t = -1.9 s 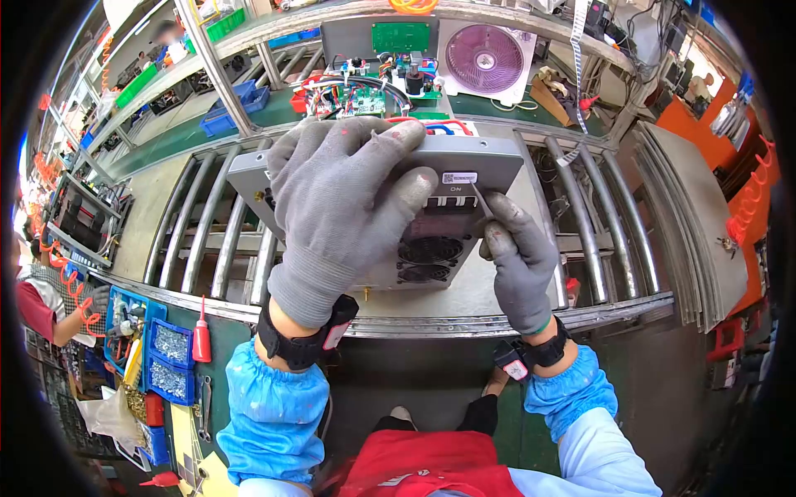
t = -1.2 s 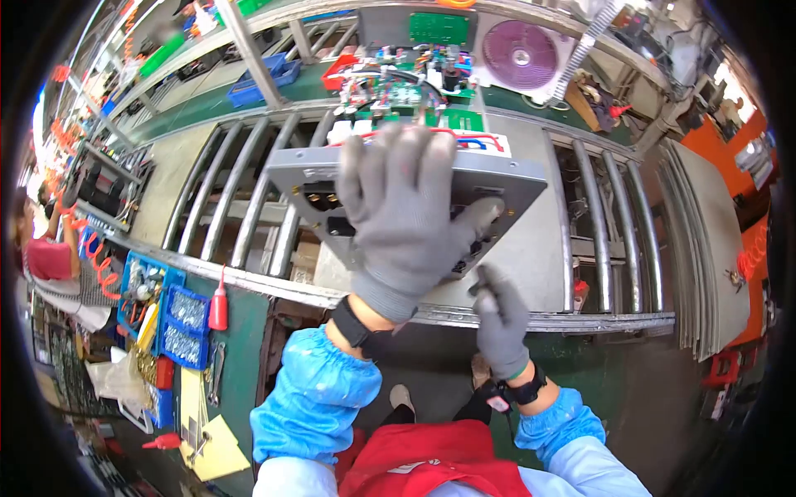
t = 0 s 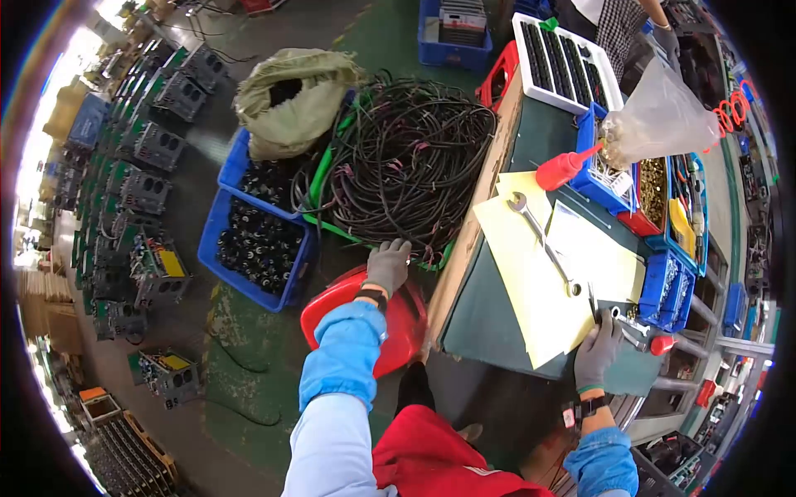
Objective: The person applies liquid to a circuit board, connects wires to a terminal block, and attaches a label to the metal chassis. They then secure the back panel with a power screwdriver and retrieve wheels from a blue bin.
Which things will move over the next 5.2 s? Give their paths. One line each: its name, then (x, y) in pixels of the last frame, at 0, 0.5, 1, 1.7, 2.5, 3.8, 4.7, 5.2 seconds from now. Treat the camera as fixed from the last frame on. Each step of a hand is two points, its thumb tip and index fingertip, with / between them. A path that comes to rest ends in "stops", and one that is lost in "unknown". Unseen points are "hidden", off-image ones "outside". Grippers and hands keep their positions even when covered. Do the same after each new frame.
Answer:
black cable with pink terminals: (404, 248) (422, 233) (501, 489) outside outside outside outside outside
left hand: (405, 261)/(407, 248) (410, 235)/(408, 227) outside outside outside outside outside outside
right hand: (599, 328)/(608, 312) (600, 325)/(610, 311) (561, 440)/(575, 423) outside outside outside outside outside

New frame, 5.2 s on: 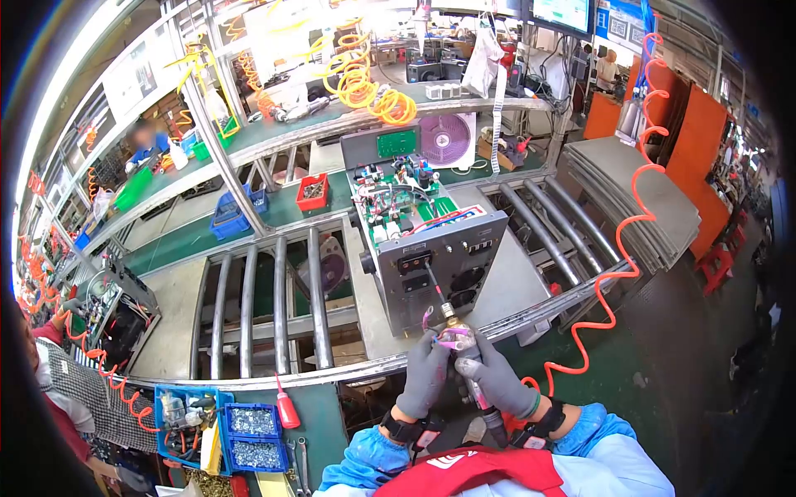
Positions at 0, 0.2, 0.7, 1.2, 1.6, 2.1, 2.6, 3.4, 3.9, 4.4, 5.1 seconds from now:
black cable with pink terminals: (444, 355) (445, 353) (448, 352) (449, 357) (417, 351) (436, 360) (441, 366) (434, 365) (403, 366) (415, 365) (413, 370)
pneumatic screwdriver: (470, 360) (472, 358) (491, 366) (501, 382) (517, 402) (502, 374) (491, 379) (491, 391) (501, 406) (482, 384) (475, 391)
left hand: (447, 338)/(456, 335) (448, 333)/(459, 330) (451, 329)/(464, 325) (444, 333)/(457, 331) (400, 297)/(407, 291) (426, 329)/(441, 335) (443, 338)/(452, 334) (423, 332)/(438, 327) (381, 313)/(393, 317) (409, 335)/(418, 340) (412, 350)/(417, 348)
right hand: (462, 365)/(464, 331) (463, 360)/(464, 333) (485, 337)/(463, 356) (477, 350)/(463, 356) (491, 392)/(474, 372) (474, 358)/(460, 338) (468, 351)/(449, 349) (471, 358)/(455, 364) (475, 390)/(462, 371) (457, 360)/(446, 341) (459, 351)/(443, 364)

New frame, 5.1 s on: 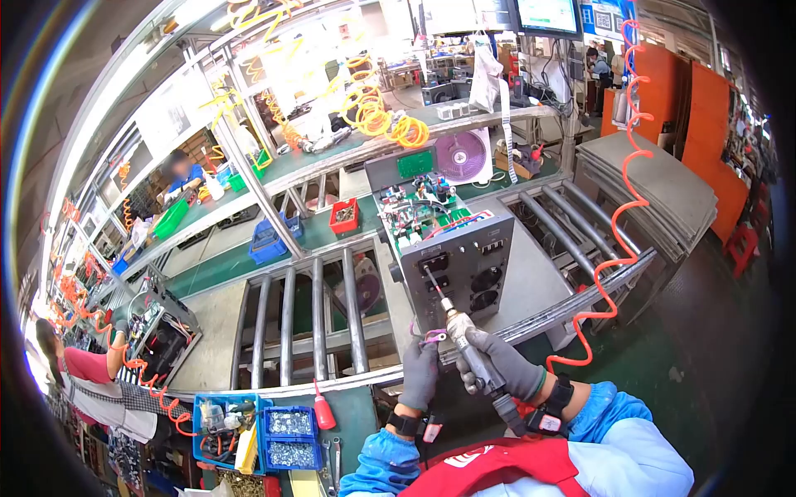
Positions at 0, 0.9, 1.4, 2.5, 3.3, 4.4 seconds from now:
black cable with pink terminals: (435, 359) (427, 365) (434, 350) (455, 335) (451, 337) (449, 338)
pneumatic screwdriver: (476, 355) (503, 383) (505, 360) (491, 340) (485, 344) (501, 404)
left hand: (434, 340)/(438, 339) (447, 333)/(457, 334) (455, 311)/(463, 312) (458, 361)/(466, 351) (495, 380)/(492, 369) (411, 338)/(420, 333)
right hand: (471, 333)/(458, 347) (498, 390)/(485, 364) (499, 358)/(489, 348) (491, 326)/(480, 339) (480, 329)/(472, 332) (494, 418)/(482, 389)

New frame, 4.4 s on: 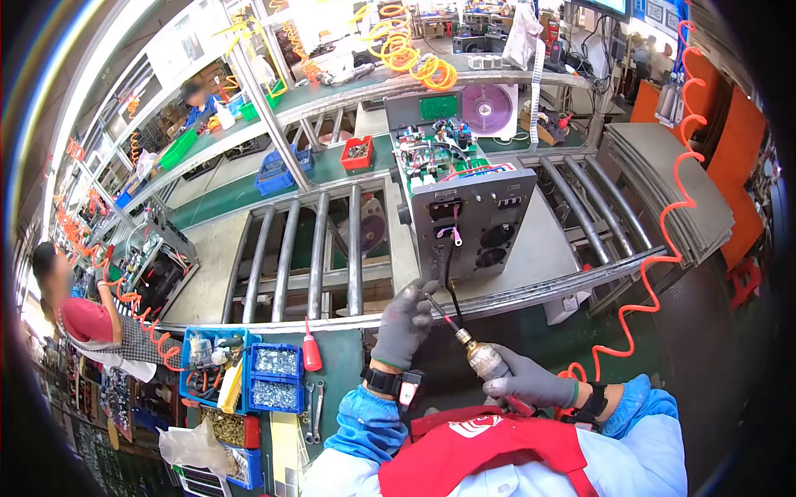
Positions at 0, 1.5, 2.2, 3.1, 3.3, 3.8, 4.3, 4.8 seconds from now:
pneumatic screwdriver: (495, 373) (529, 324) (502, 315) (491, 303) (483, 303) (484, 313) (487, 364) (484, 365)
left hand: (412, 285)/(421, 281) (454, 233)/(453, 220) (448, 227)/(451, 224) (451, 219)/(453, 233) (450, 219)/(453, 234) (443, 237)/(444, 235) (400, 276)/(413, 281) (410, 281)/(420, 280)
right hand: (487, 387)/(478, 353) (523, 335)/(517, 303) (490, 315)/(486, 295) (488, 286)/(475, 294) (479, 286)/(467, 290) (471, 303)/(466, 297) (478, 380)/(474, 345) (477, 382)/(470, 347)

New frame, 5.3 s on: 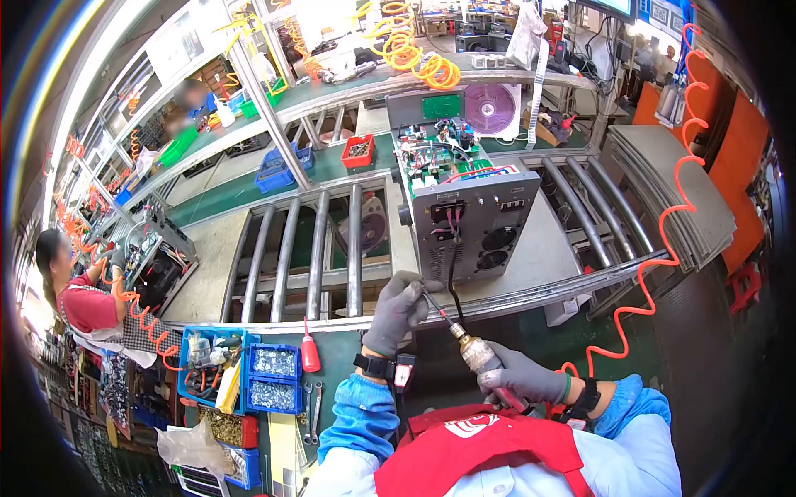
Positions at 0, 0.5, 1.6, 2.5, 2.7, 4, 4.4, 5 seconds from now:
black cable with pink terminals: (450, 287) (450, 287) (456, 289) (454, 289) (454, 290) hidden (460, 284) (477, 276)
pneumatic screwdriver: (486, 367) (497, 358) (519, 334) (505, 313) (504, 308) (452, 329) (646, 283) (704, 217)
left hand: (417, 282)/(422, 282) (428, 272)/(429, 272) (442, 236)/(442, 230) (443, 233)/(447, 232) (454, 229)/(456, 236) (443, 228)/(445, 233) (414, 232)/(403, 224) (399, 241)/(398, 239)
right hand: (481, 380)/(472, 352) (488, 370)/(480, 349) (497, 347)/(495, 320) (486, 326)/(482, 299) (485, 318)/(480, 293) (446, 326)/(448, 310) (630, 300)/(642, 271) (698, 219)/(699, 210)

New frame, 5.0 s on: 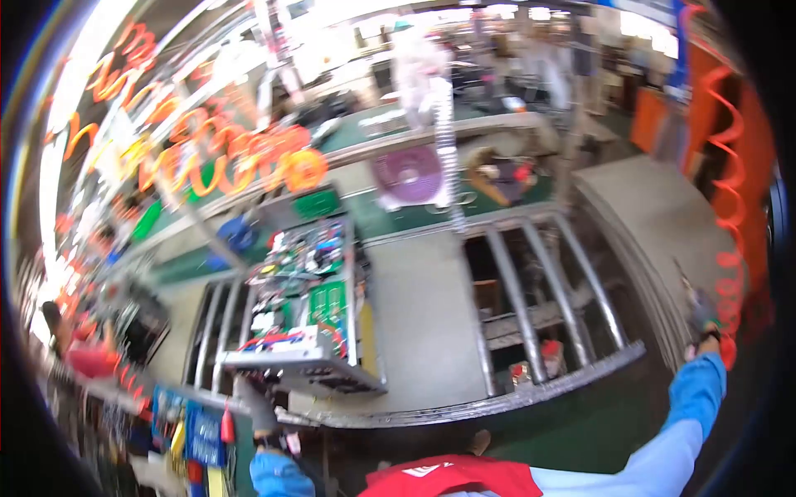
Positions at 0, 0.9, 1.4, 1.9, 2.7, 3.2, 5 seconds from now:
gray metal chassis with circuit boards: (307, 317) (312, 320) (390, 349) (449, 330) (439, 343) (418, 355) (440, 371)
black cable with pink terminals: (281, 425) (292, 425) (487, 462) stops
left hand: (236, 377)/(248, 368) (270, 382)/(269, 371) (464, 468)/(459, 432) (338, 392)/(329, 380) (337, 373)/(342, 366) (315, 395)/(322, 399) outside
right hand: (693, 307)/(697, 291) (310, 384)/(307, 351) (528, 285)/(531, 260) (503, 430)/(522, 418) (499, 430)/(514, 414) (505, 438)/(519, 427) (557, 355)/(559, 344)

